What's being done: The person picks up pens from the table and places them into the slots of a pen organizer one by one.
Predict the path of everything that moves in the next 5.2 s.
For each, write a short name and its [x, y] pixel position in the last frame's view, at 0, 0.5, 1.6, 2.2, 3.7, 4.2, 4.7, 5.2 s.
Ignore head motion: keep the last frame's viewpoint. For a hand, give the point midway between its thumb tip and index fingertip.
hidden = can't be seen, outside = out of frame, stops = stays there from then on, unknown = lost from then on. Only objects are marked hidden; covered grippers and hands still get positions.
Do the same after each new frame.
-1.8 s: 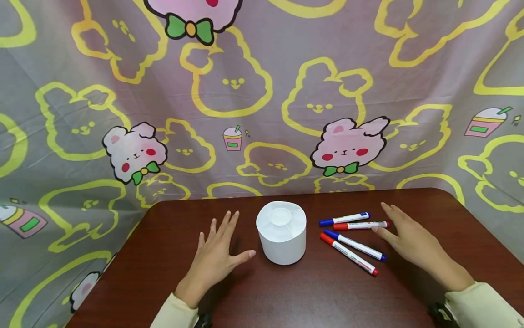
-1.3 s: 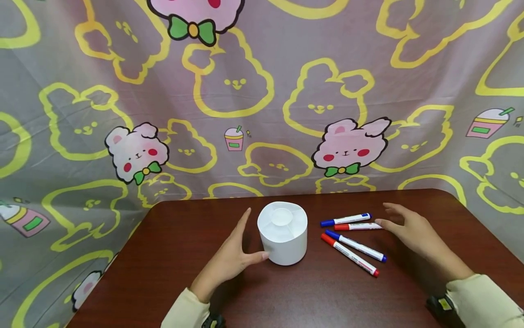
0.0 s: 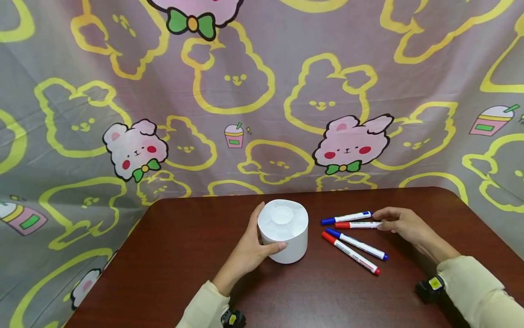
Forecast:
white marker with red cap: [362, 225] [362, 224] [365, 219] [359, 208] [327, 195] [316, 200] [309, 205] [304, 209]
right hand: [375, 222] [374, 228] [373, 220] [367, 207] [333, 186] [323, 184] [314, 187] [306, 195]

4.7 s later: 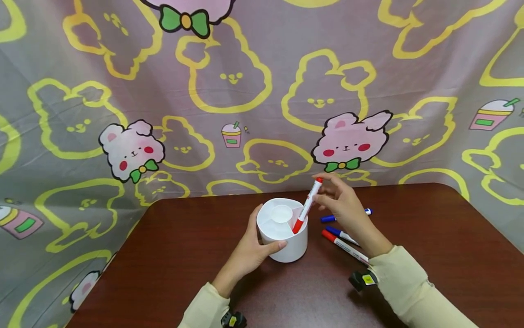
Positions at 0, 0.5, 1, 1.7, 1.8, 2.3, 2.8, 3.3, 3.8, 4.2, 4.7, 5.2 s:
white marker with red cap: [308, 205] [301, 210] [301, 215] [300, 218] stops
white marker with blue cap: [334, 218] [334, 218] [334, 218] [334, 218] [334, 218] [334, 218] [334, 218] [334, 218] [346, 210] stops
right hand: [312, 186] [304, 195] [303, 201] [302, 204] [304, 203] [330, 196] [353, 200] [361, 202] [360, 209] [359, 212] stops

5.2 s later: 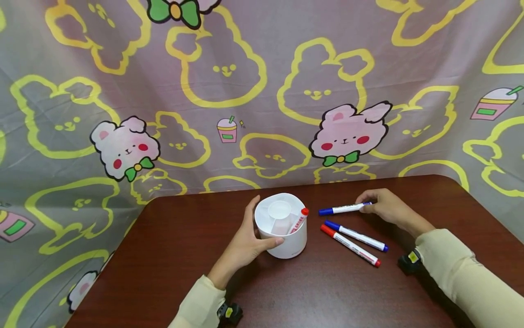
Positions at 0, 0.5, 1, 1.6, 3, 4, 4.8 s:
white marker with blue cap: [346, 209] [347, 204] [349, 201] [347, 194] [318, 188] [304, 202] [299, 209]
right hand: [358, 209] [357, 202] [358, 195] [356, 180] [326, 168] [304, 186] [298, 199]

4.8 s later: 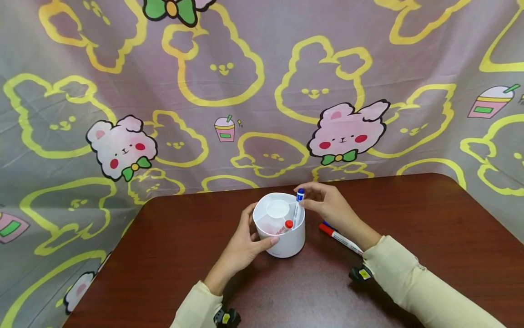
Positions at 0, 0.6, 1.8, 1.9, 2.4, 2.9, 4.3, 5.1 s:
white marker with blue cap: [297, 208] [292, 217] stops
white marker with blue cap: [327, 224] [327, 224] [327, 224] [327, 224] [327, 224] [327, 224] [351, 227] [355, 216]
right hand: [297, 198] [302, 199] [344, 217] [347, 220] [357, 229] [358, 234] [358, 232] [360, 212]

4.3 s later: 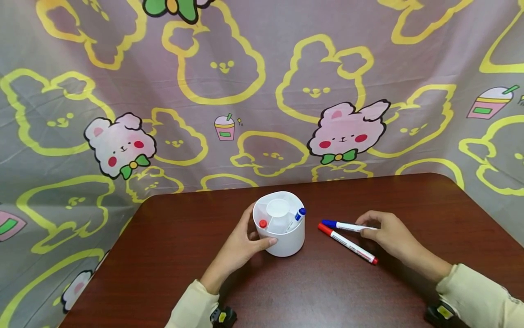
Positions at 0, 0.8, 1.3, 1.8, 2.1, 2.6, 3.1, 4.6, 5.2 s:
white marker with blue cap: [351, 227] [357, 214] [356, 206] [349, 196] [344, 186] [333, 180] [317, 185] [297, 198] [297, 199]
right hand: [358, 231] [360, 212] [361, 199] [356, 184] [350, 172] [341, 165] [322, 169] [294, 189] [295, 192]

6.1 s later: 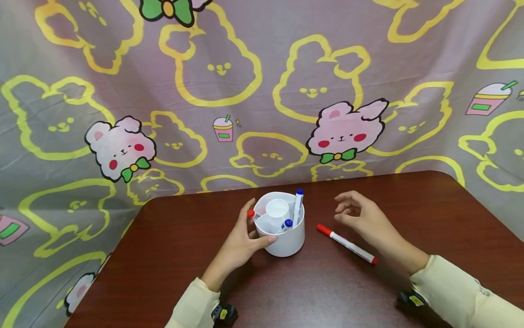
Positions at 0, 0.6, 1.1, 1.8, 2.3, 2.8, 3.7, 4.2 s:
white marker with red cap: [347, 244] [347, 244] [347, 244] [343, 242] [343, 242] [344, 240] [348, 226] [346, 205]
right hand: [334, 210] [348, 228] [352, 240] [347, 244] [349, 244] [350, 244] [353, 225] [356, 198]

